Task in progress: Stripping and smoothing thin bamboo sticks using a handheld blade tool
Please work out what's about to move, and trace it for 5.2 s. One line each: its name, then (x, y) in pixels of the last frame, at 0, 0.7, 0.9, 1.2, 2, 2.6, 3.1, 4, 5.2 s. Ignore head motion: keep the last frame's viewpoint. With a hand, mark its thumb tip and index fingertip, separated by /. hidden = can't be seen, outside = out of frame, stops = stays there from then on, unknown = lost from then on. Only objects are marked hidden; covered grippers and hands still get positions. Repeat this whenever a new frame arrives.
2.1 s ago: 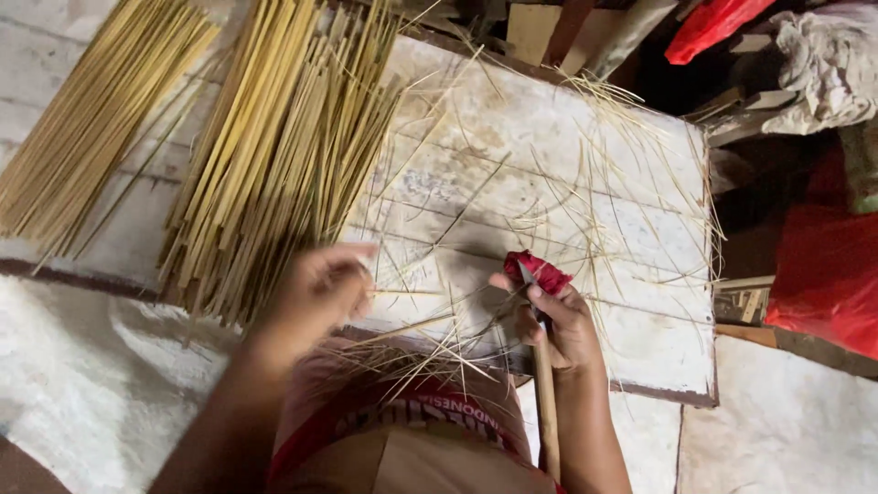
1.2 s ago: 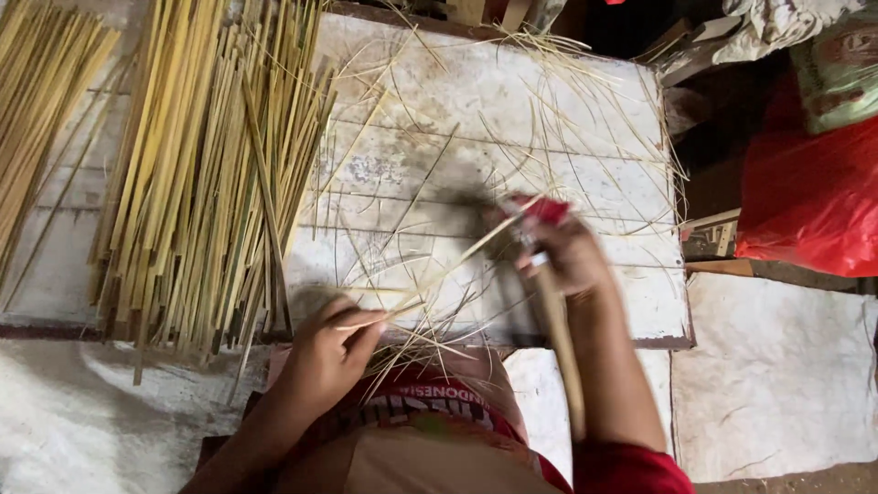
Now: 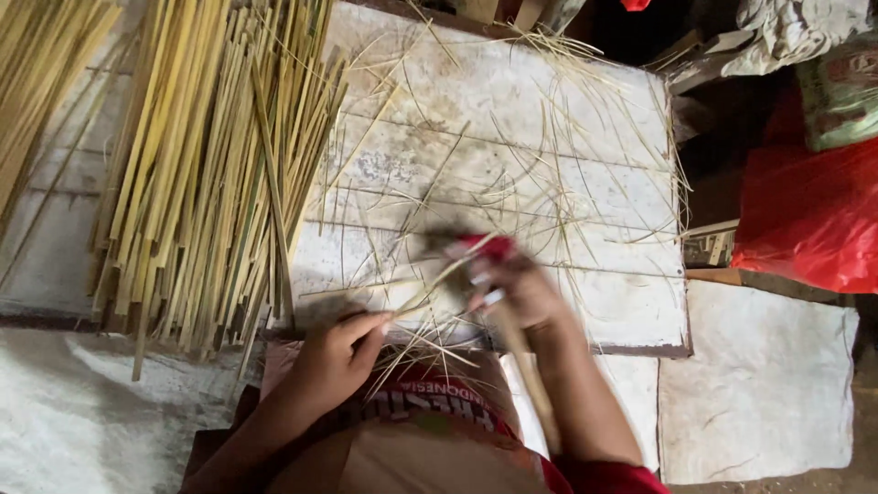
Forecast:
wooden-handled knife: (516, 343) (588, 310) (509, 350) (560, 315) (496, 347) (453, 351) (474, 341) (538, 322) (577, 319)
thin bamboo stick: (450, 270) (475, 265) (478, 246) (474, 258) (467, 244) (464, 235) (473, 232) (439, 257) (439, 290)
left hand: (382, 334)/(393, 309) (379, 337)/(382, 329) (394, 320)/(393, 318) (380, 335)/(383, 328) (385, 311)/(387, 305) (387, 293)/(386, 297) (384, 303)/(385, 294) (348, 323)/(347, 309) (396, 320)/(413, 318)
right hand: (466, 275)/(450, 260) (569, 204)/(556, 194) (484, 227)/(440, 230) (539, 230)/(528, 227) (470, 271)/(449, 238) (409, 296)/(403, 292) (438, 277)/(416, 257) (509, 236)/(495, 218) (573, 229)/(571, 203)

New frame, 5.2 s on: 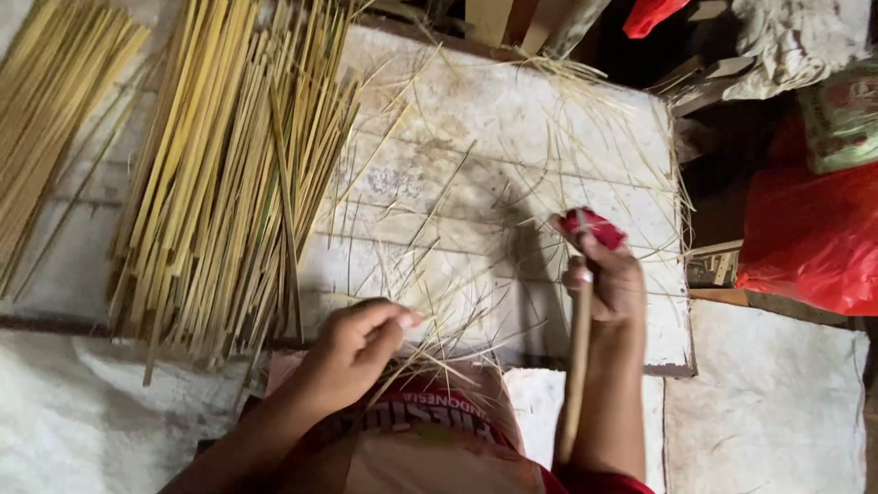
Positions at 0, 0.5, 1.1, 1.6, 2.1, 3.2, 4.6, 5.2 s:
wooden-handled knife: (580, 333) (623, 362) (601, 362) (567, 355) (577, 352) (513, 348) (531, 326) (515, 349)
thin bamboo stick: (446, 299) (329, 329) (395, 225) (460, 122) (460, 250) (433, 289) (446, 278) (445, 283)
bunch of bamboo shavings: (432, 305) (457, 247) (456, 70) (422, 94) stops
left hand: (404, 326)/(420, 325) (474, 310)/(464, 259) (478, 65)/(452, 22) (454, 164)/(453, 169) (360, 245)/(384, 228) (404, 313)/(408, 308) (400, 316)/(411, 315) (405, 317)/(410, 316)
right hand: (578, 244)/(577, 219) (649, 282)/(642, 259) (613, 284)/(606, 261) (567, 275)/(557, 254) (581, 264)/(577, 255) (483, 270)/(476, 269) (497, 240)/(486, 227) (472, 256)/(459, 252)

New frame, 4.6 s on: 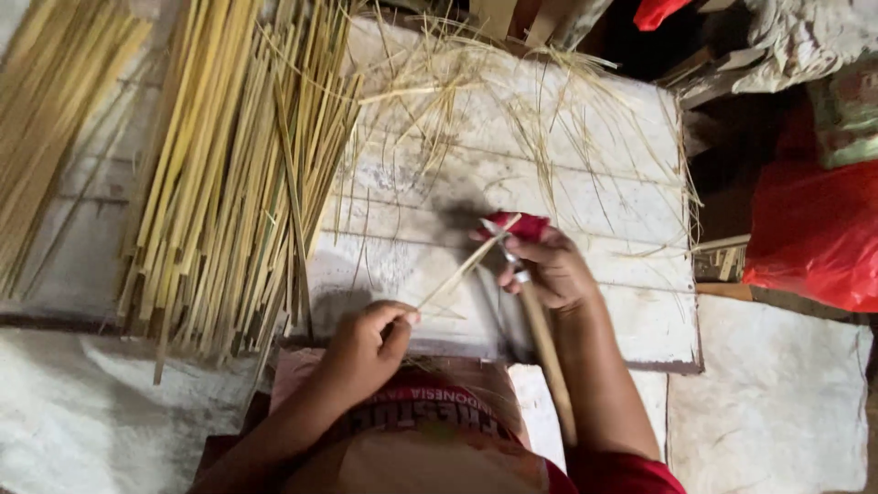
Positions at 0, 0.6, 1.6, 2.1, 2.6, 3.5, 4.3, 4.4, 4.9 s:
wooden-handled knife: (539, 327) (522, 349) (479, 359) (481, 354) (515, 331) (494, 356) (498, 358) (531, 336) (571, 329)
thin bamboo stick: (453, 279) (452, 284) (454, 257) (440, 269) (434, 272) (420, 294) (430, 300) (431, 298) (459, 279)
left hand: (407, 317)/(419, 316) (413, 319)/(417, 317) (415, 290)/(412, 294) (399, 302)/(393, 307) (391, 305)/(385, 313) (404, 313)/(406, 308) (413, 315)/(419, 321) (413, 319)/(420, 327) (359, 346)/(365, 350)
right hand: (504, 240)/(494, 228) (479, 256)/(466, 252) (433, 288)/(422, 273) (432, 284)/(428, 279) (484, 252)/(474, 232) (458, 281)/(444, 263) (463, 286)/(446, 263) (513, 252)/(500, 231) (557, 239)/(552, 212)

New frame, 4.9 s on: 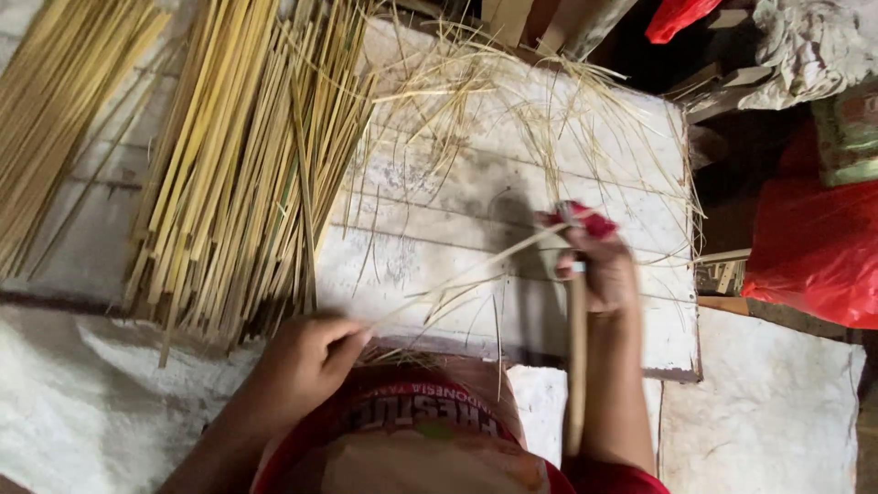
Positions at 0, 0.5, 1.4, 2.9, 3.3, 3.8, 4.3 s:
wooden-handled knife: (578, 327) (553, 330) (330, 241) (546, 346) (545, 352) (543, 341) (540, 335)
thin bamboo stick: hidden hidden hidden (405, 218) (382, 233) (394, 188) (525, 236)
left hand: (368, 336)/(374, 341) (372, 337)/(366, 357) (20, 249)/(35, 252) (340, 280)/(332, 283) (355, 213)/(352, 234) (414, 228)/(417, 210) (374, 254)/(351, 234)
right hand: (567, 237)/(562, 210) (532, 247)/(518, 221) (189, 125)/(181, 110) (534, 270)/(526, 247) (534, 273)/(526, 253) (533, 259)/(512, 235) (526, 249)/(518, 227)

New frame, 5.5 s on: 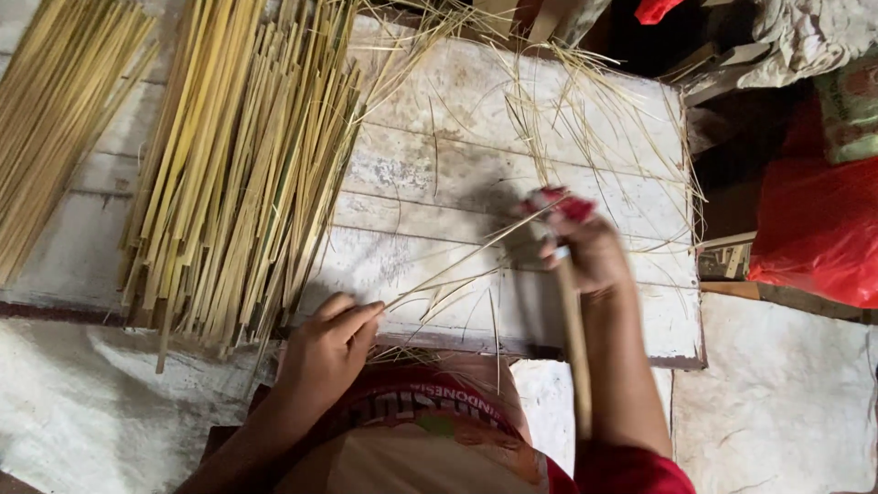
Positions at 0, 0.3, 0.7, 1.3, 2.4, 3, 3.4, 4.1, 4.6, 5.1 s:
wooden-handled knife: (571, 313) (488, 349) (611, 297) (599, 295) (580, 314) (562, 313) (478, 360) (570, 313) (554, 316) (512, 325)
thin bamboo stick: (464, 259) (482, 232) (468, 257) (489, 254) (487, 260) (478, 252) (479, 245) (485, 254) (476, 251) (467, 247)
left hand: (374, 321)/(378, 300) (397, 301)/(398, 287) (380, 321)/(389, 310) (395, 329)/(402, 316) (399, 331)/(410, 322) (389, 331)/(401, 307) (404, 323)/(414, 303) (392, 329)/(395, 313) (386, 322)/(392, 307) (389, 304)/(394, 294)
right hand: (549, 217)/(530, 201) (447, 293)/(435, 241) (611, 188)/(614, 186) (590, 195)/(583, 170) (551, 210)/(541, 212) (533, 220)/(516, 205) (441, 310)/(423, 276) (547, 225)/(531, 211) (523, 234)/(510, 225) (471, 258)/(459, 242)

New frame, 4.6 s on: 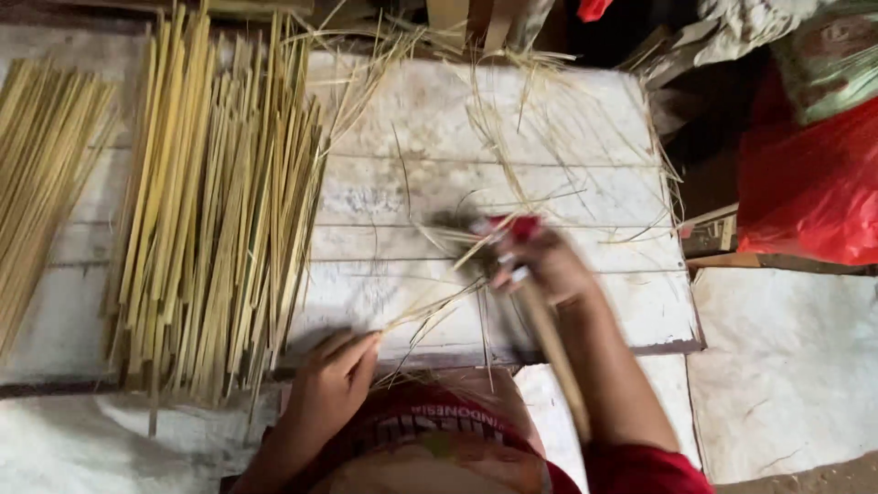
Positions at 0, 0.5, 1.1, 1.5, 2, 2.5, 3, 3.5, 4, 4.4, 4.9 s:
wooden-handled knife: (540, 322) (499, 337) (538, 323) (476, 357) (490, 353) (502, 350) (550, 333) (536, 344) (537, 338) (465, 374) (483, 365)
thin bamboo stick: (456, 268) (443, 265) (448, 268) (440, 268) (439, 273) (430, 291) (434, 259) (193, 202) (390, 276) (437, 278) (433, 283)
left hand: (373, 350)/(378, 334) (373, 333)/(377, 322) (358, 348)/(360, 331) (365, 329)/(372, 314) (400, 310)/(405, 293) (402, 326)/(407, 322) (396, 301)/(415, 302) (290, 255)/(298, 246) (218, 307)/(237, 291) (399, 327)/(400, 323) (389, 336)/(395, 331)
right hand: (499, 245)/(486, 237) (450, 275)/(436, 261) (501, 249)/(487, 236) (427, 301)/(414, 283) (451, 289)/(440, 281) (466, 278)/(456, 269) (536, 246)/(522, 218) (527, 259)/(504, 244) (515, 250)/(509, 246) (421, 317)/(412, 304) (438, 291)/(425, 278)

